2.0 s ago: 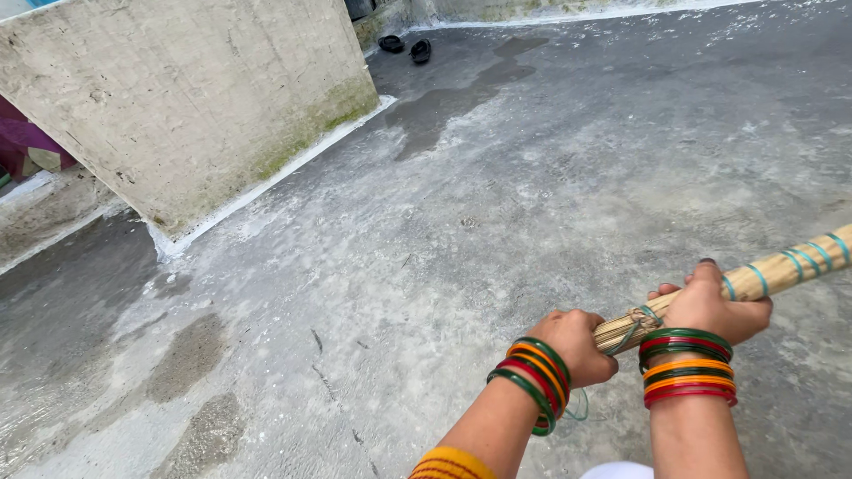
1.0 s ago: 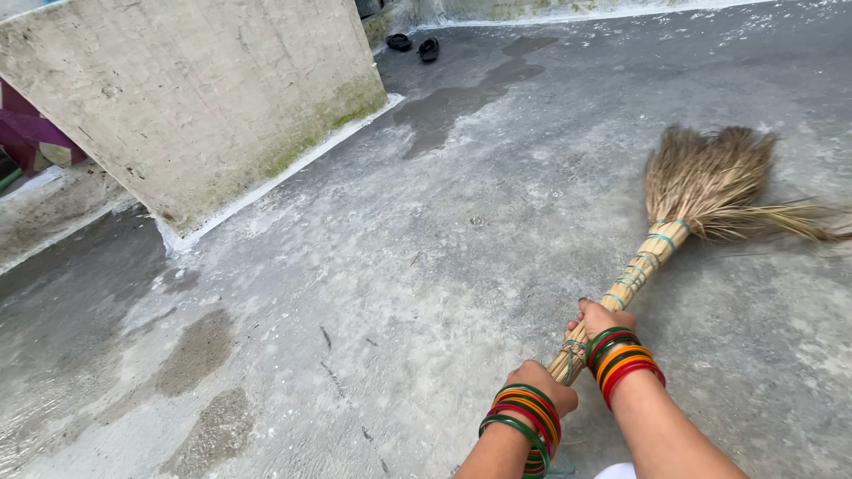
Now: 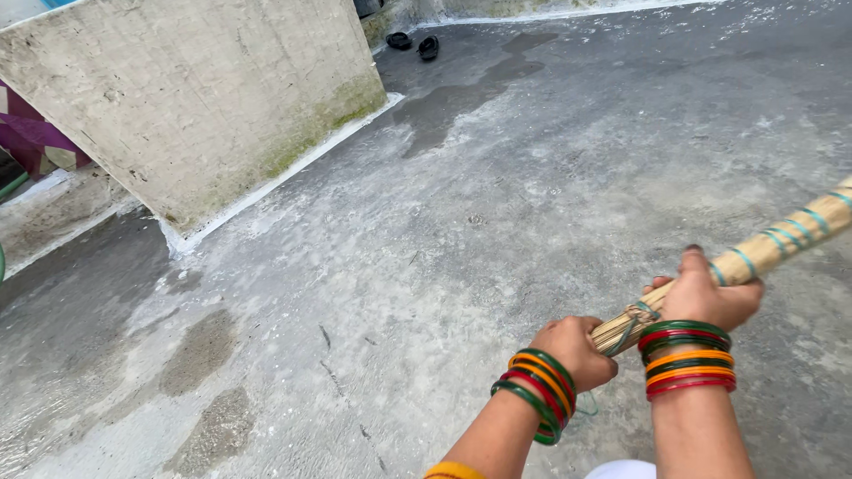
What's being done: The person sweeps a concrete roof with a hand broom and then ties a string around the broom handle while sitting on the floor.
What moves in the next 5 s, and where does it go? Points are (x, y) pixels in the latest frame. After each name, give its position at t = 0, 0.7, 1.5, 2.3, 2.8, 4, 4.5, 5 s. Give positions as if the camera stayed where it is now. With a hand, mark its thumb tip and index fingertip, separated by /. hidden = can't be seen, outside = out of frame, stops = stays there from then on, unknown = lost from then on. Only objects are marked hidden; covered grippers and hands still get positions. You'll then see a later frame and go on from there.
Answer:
straw hand broom with teal string: (799, 232) (813, 313) (541, 243) (835, 350) (720, 251) (823, 261) (850, 319) (660, 246)
left hand: (604, 364)/(604, 346) (603, 372)/(592, 367) (486, 431)/(489, 424) (640, 367)/(639, 348) (586, 394)/(578, 381) (638, 354)/(650, 339) (659, 386)/(655, 375) (590, 418)/(584, 406)
right hand: (694, 251)/(728, 262) (708, 307)/(717, 332) (496, 313)/(502, 325) (763, 334)/(799, 363) (631, 301)/(636, 308) (743, 254)/(772, 263) (760, 321)/(785, 347) (602, 303)/(608, 317)

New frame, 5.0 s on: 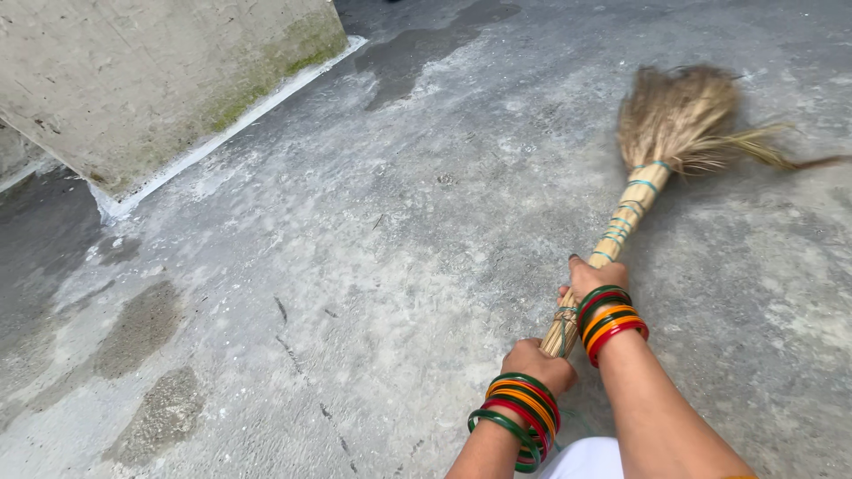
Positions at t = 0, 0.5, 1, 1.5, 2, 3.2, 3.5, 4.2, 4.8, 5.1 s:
straw hand broom with teal string: (639, 196) (521, 153) (799, 248) (760, 250) (555, 210) (757, 244) (612, 226) (336, 272) (518, 237) (566, 306)
left hand: (559, 373)/(554, 361) (516, 392)/(504, 371) (561, 335)/(575, 309) (561, 358)/(561, 342) (513, 395)/(507, 383) (566, 369)/(572, 350) (482, 390)/(487, 372) outside/(315, 469) (377, 414)/(384, 385) (395, 408)/(403, 380)
right hand: (576, 257)/(581, 271) (478, 251)/(497, 257) (686, 239)/(707, 258) (646, 273)/(646, 282) (509, 271)/(516, 287) (646, 271)/(644, 277) (548, 260)/(543, 272) (516, 300)/(512, 308) (437, 326)/(435, 326) (418, 380)/(426, 386)

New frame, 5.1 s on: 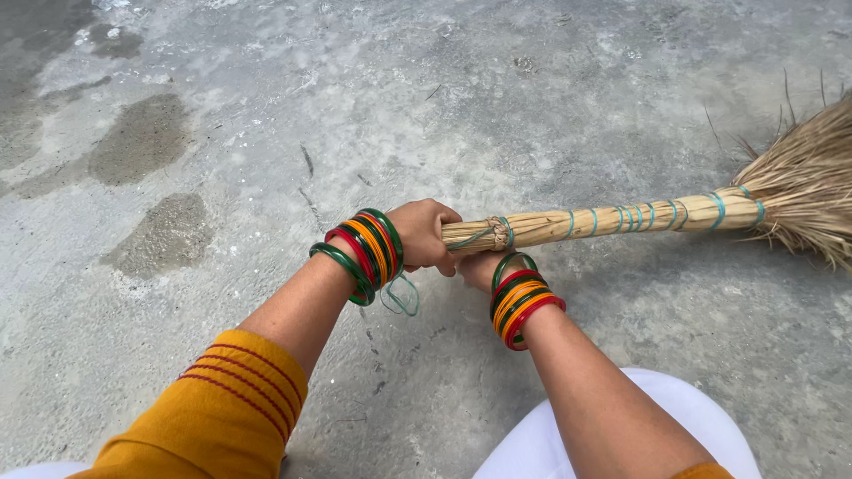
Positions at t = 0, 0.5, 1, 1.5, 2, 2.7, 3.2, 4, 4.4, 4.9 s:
straw hand broom with teal string: (686, 213) (646, 189) (466, 177) (334, 100) (652, 112) (557, 142) (447, 141) outside outside outside
left hand: (450, 266)/(460, 243) (439, 236)/(446, 222) (333, 342)/(335, 316) (300, 309)/(285, 285) (490, 253)/(485, 225) (458, 310)/(439, 299) (477, 330)/(456, 327) (699, 261)/(716, 255) (767, 229)/(750, 209) outside/(840, 298)
right hand: (457, 255)/(461, 263) (466, 251)/(469, 250) (484, 241)/(479, 241) (484, 221)/(480, 226) (605, 183)/(560, 182) (463, 220)/(499, 198) (429, 246)/(436, 201) outside outside outside

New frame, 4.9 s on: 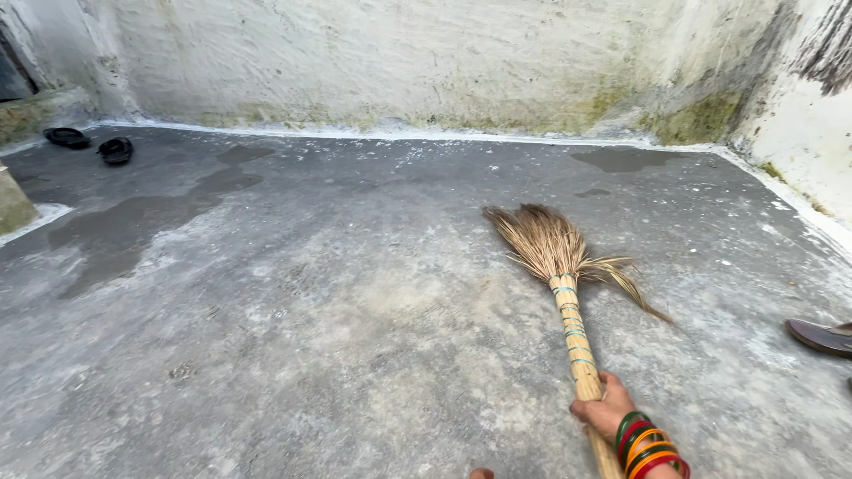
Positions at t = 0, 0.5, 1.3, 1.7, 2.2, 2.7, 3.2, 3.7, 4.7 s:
straw hand broom with teal string: (570, 313) (587, 310) (540, 266) (540, 265) (544, 272) (551, 270) (557, 285) (492, 277) (558, 267)
left hand: (496, 443)/(475, 438) (516, 457)/(475, 415) (516, 420)/(490, 391) (500, 407)/(486, 385) (528, 331)/(514, 355) (581, 325)/(575, 332) (582, 372)/(568, 360) (548, 359)/(537, 351) (569, 338)/(555, 319)
right hand: (575, 404)/(597, 375) (643, 462)/(672, 440) (554, 331)/(538, 322) (543, 326)/(524, 322) (545, 332)/(535, 331) (588, 332)/(582, 328) (595, 313)/(575, 311) (556, 319)/(514, 328) (605, 314)/(560, 303)

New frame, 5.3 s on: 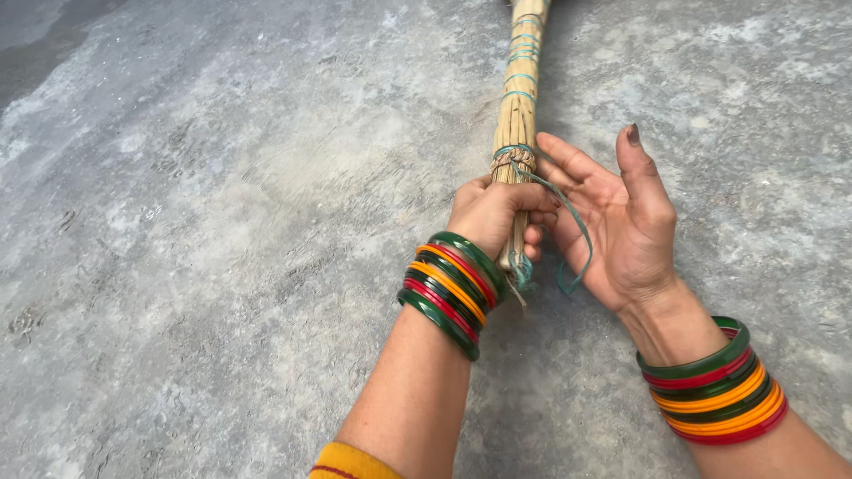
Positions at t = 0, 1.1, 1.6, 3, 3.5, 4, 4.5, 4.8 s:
straw hand broom with teal string: (523, 60) (420, 61) hidden hidden outside outside (788, 29) (793, 135)
left hand: (549, 198)/(548, 196) (487, 235)/(488, 250) outside outside outside/(850, 241) (801, 149)/(786, 174) outside outside
right hand: (641, 131)/(529, 139) (529, 213)/(502, 225) outside unknown

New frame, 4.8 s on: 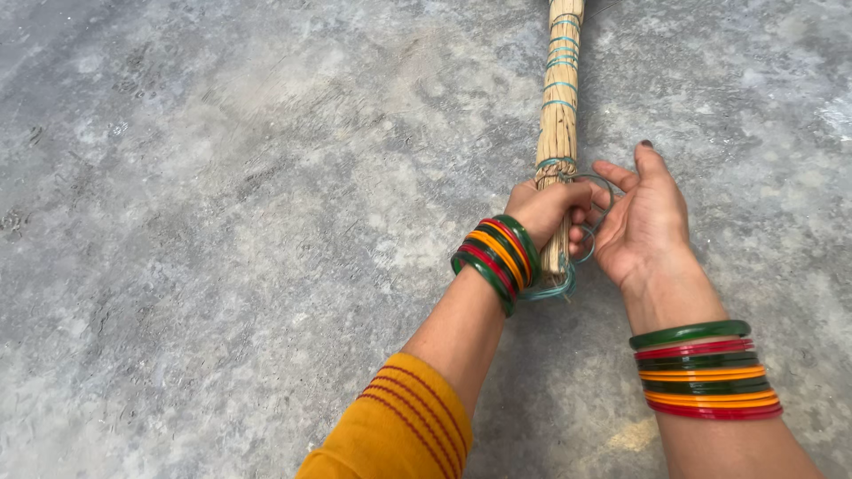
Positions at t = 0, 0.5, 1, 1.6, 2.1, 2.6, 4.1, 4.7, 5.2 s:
straw hand broom with teal string: (562, 67) (549, 84) (361, 156) (440, 97) (704, 82) (570, 91) (701, 63) (509, 93) (363, 142)
left hand: (593, 193)/(597, 199) (573, 249)/(568, 253) (496, 320)/(498, 322) (528, 257)/(527, 268) (609, 251)/(605, 255) (587, 264)/(582, 261) (605, 239)/(597, 241) (543, 248)/(535, 245) (494, 307)/(483, 301)
right hand: (651, 150)/(598, 164) (521, 198)/(530, 198) (424, 320)/(431, 240) (448, 244)/(469, 161) (586, 183)/(628, 157) (534, 220)/(557, 183) (578, 180)/(615, 157) (490, 206)/(498, 173) (408, 286)/(415, 254)

